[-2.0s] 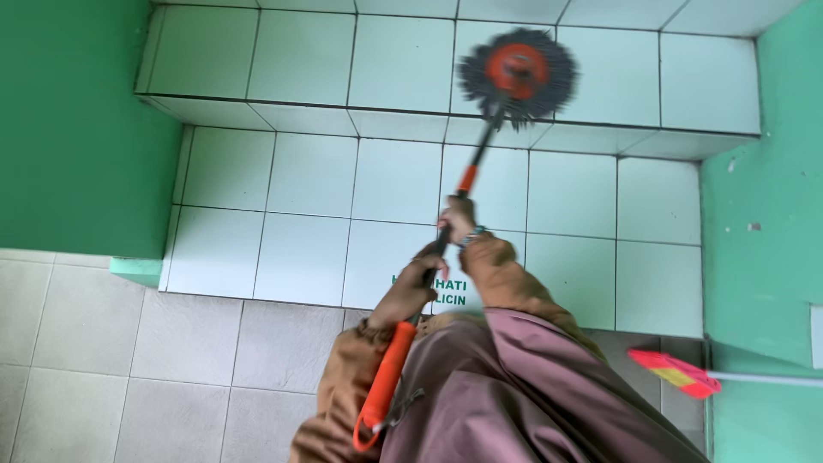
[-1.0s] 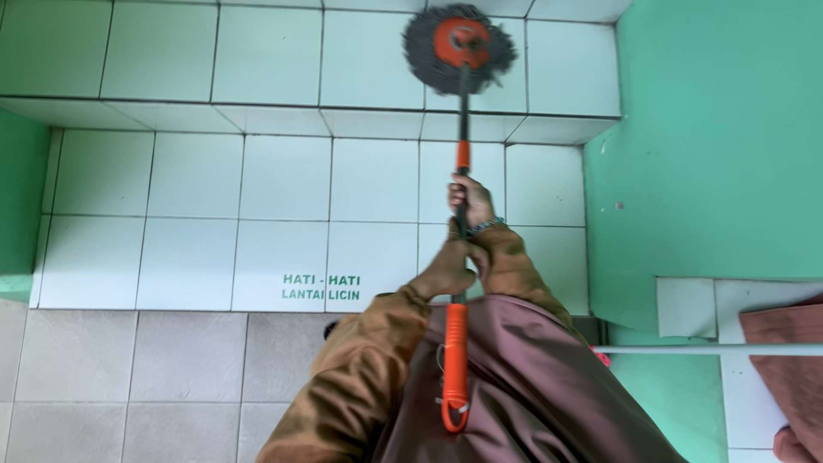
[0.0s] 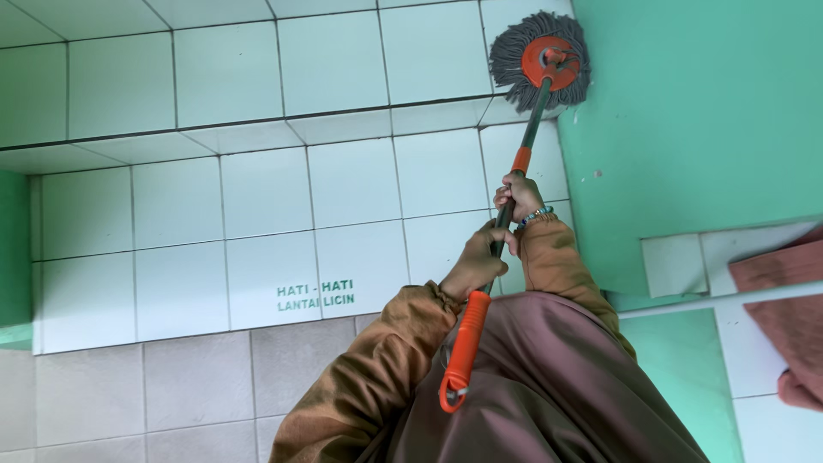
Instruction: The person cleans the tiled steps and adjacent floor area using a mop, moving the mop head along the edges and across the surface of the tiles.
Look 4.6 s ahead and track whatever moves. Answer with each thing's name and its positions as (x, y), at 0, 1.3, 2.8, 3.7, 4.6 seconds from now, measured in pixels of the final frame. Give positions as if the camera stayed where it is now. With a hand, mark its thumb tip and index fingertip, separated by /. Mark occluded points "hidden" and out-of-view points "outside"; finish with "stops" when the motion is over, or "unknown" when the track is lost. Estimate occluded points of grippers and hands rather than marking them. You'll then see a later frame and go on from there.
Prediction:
orange and gray spin mop: (522, 161) (514, 150) (532, 120) (523, 119) (528, 128)
left hand: (503, 271)/(511, 257) (508, 267)/(519, 244) (527, 219)/(531, 200) (509, 244)/(515, 241) (543, 266)/(546, 260)
right hand: (503, 180)/(508, 183) (491, 171)/(493, 178) (509, 130)/(509, 139) (499, 135)/(499, 144) (502, 150)/(495, 157)

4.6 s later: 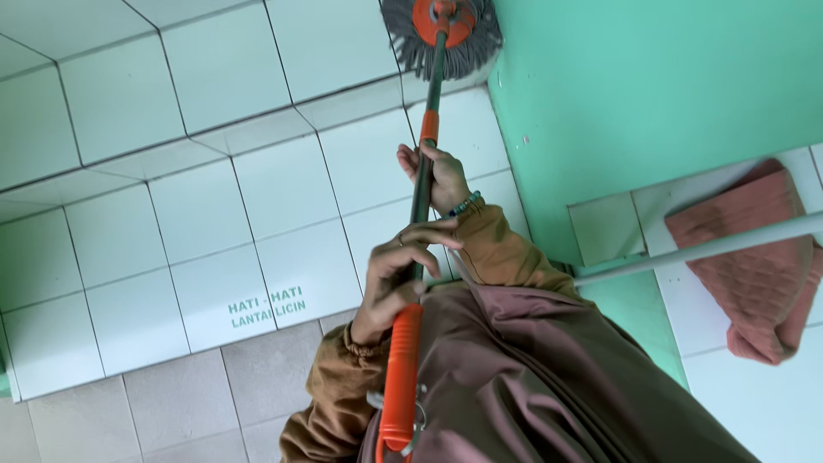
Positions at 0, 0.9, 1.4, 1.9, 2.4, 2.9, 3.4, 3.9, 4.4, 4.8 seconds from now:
orange and gray spin mop: (430, 126) (467, 102) (451, 191) (434, 267) (432, 263) (409, 282) (458, 215) (448, 214) (457, 241) (513, 303)
left hand: (419, 291)/(429, 281) (481, 243)/(484, 198) (438, 344)/(442, 320) (416, 394)/(415, 383) (411, 384)/(411, 370) (350, 441)/(345, 426) (444, 301)/(434, 278) (406, 290)/(403, 286) (462, 320)/(456, 309) (551, 389)/(533, 375)
right hand: (428, 143)/(423, 150) (465, 113)/(461, 120) (448, 200)/(440, 205) (433, 266)/(429, 272) (429, 264)/(427, 268) (392, 284)/(392, 287) (443, 246)/(443, 252) (424, 280)/(434, 267) (445, 413)/(463, 382) outside/(555, 448)

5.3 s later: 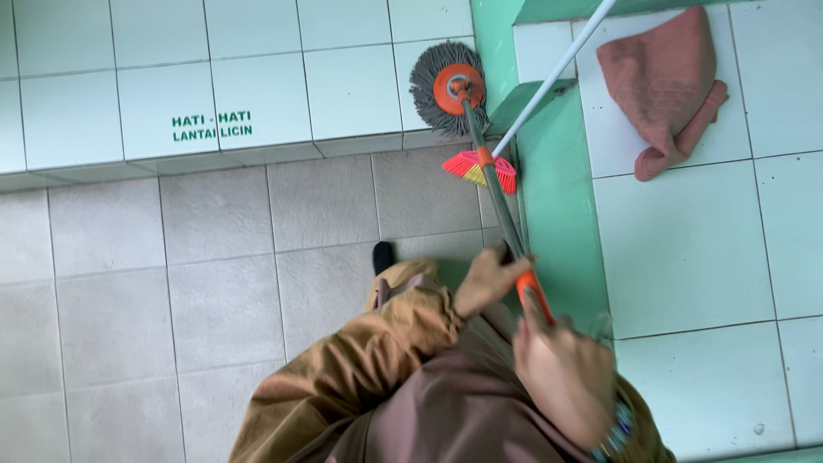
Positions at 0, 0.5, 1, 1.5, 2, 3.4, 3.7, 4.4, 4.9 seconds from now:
orange and gray spin mop: (485, 157) (452, 69) (454, 88) (448, 46) (445, 55) (447, 82) (442, 36) (450, 59) (491, 157)
left hand: (532, 256)/(511, 256) (478, 149)/(473, 125) (494, 188)/(519, 181) (488, 128)/(482, 107) (516, 115)/(521, 103) (506, 158)/(511, 169) (477, 122)/(481, 116) (490, 145)/(496, 134) (570, 267)/(584, 261)
right hand: (524, 328)/(529, 280) (467, 211)/(470, 197) (489, 254)/(493, 215) (477, 188)/(478, 191) (494, 174)/(503, 161) (496, 226)/(502, 190) (478, 176)/(474, 142) (479, 204)/(480, 208) (572, 344)/(562, 296)

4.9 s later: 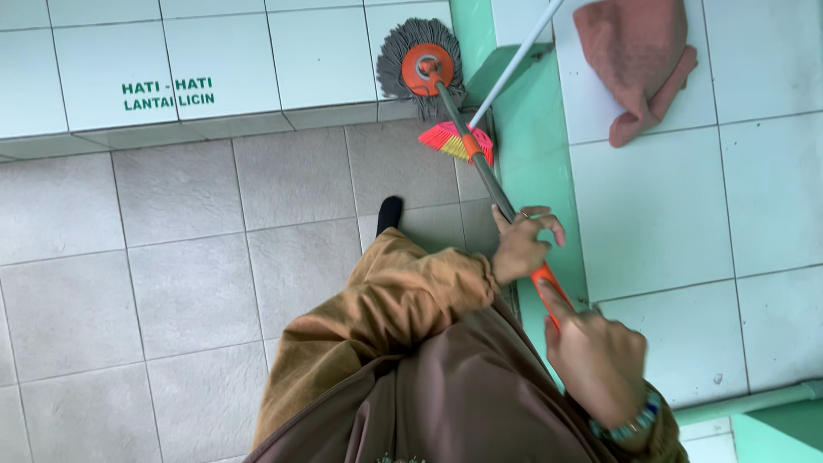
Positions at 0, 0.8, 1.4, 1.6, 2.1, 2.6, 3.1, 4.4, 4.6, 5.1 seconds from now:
orange and gray spin mop: (471, 145) (437, 63) (434, 60) (463, 105) (467, 146) (418, 56) (436, 107) (455, 87) (430, 40) (395, 84)
left hand: (543, 252)/(557, 246) (475, 165)/(489, 157) (481, 148)/(495, 144) (515, 198)/(531, 187) (520, 238)/(530, 230) (441, 142)/(444, 134) (508, 220)/(501, 224) (553, 187)/(554, 177) (482, 147)/(483, 141) (452, 172)/(445, 175)
right hand: (552, 323)/(542, 277) (464, 211)/(463, 176) (483, 211)/(473, 178) (519, 263)/(515, 231) (516, 302)/(517, 262) (430, 197)/(441, 200) (525, 287)/(506, 234) (529, 228)/(530, 179) (468, 186)/(472, 138) (446, 227)/(443, 178)

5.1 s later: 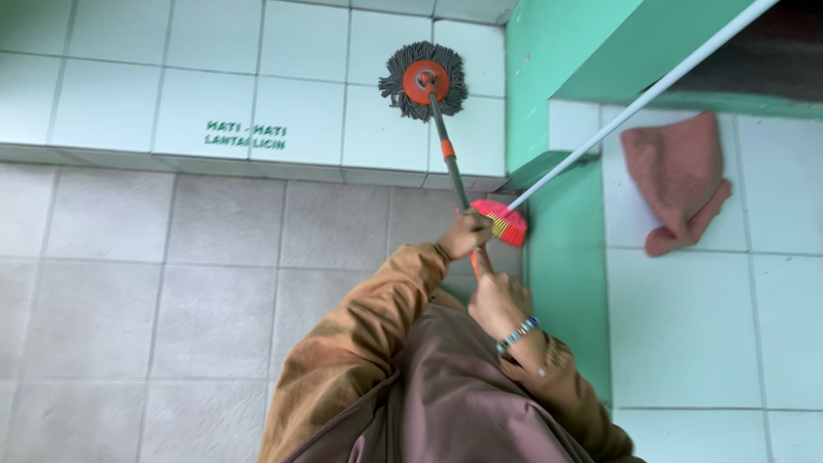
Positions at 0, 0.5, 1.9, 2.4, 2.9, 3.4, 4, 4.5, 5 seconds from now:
orange and gray spin mop: (447, 150) (465, 242) (407, 140) (392, 94) (403, 184) (389, 208) (366, 100) (371, 141) (362, 114)
left hand: (488, 236)/(481, 238) (517, 355)/(507, 345) (471, 260)/(466, 256) (425, 199)/(421, 199) (447, 302)/(439, 299) (439, 326)/(431, 325) (393, 207)/(387, 206) (431, 261)/(426, 258) (399, 215)/(400, 214)
right hand: (481, 293)/(483, 244) (503, 423)/(511, 361) (457, 309)/(460, 252) (410, 243)/(409, 205) (439, 361)/(438, 314) (423, 385)/(426, 334) (376, 250)/(377, 214) (418, 314)/(421, 257) (386, 269)/(383, 230)

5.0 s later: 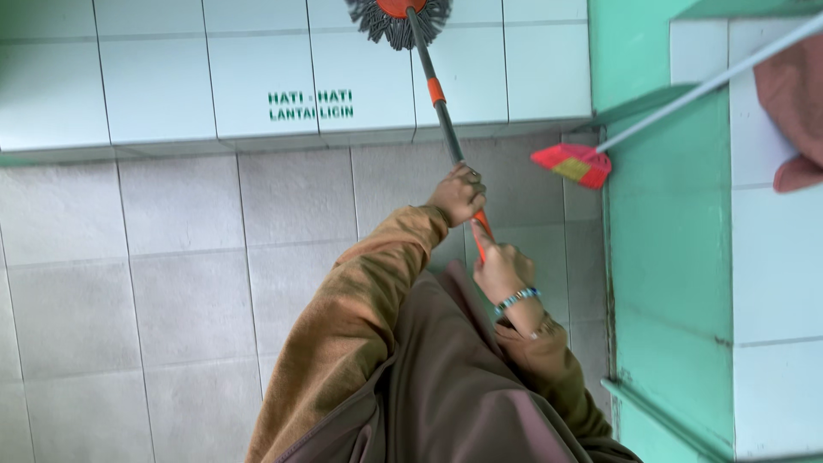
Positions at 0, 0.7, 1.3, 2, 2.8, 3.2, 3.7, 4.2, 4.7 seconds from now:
orange and gray spin mop: (436, 90) (442, 178) (425, 87) (524, 213) (532, 104) (541, 69) (582, 174) (594, 220) (571, 121)
left hand: (481, 199)/(480, 196) (511, 287)/(510, 262) (452, 195)/(460, 182) (537, 342)/(552, 337) (547, 216)/(557, 194) (541, 186)/(566, 170) (585, 288)/(598, 281) (639, 335)/(642, 324) (574, 222)/(586, 220)
right hand: (481, 262)/(473, 220) (480, 355)/(496, 314) (446, 238)/(444, 228) (542, 398)/(547, 373) (551, 255)/(552, 235) (559, 231)/(561, 216) (598, 340)/(592, 320) (637, 387)/(621, 359) (605, 274)/(589, 256)

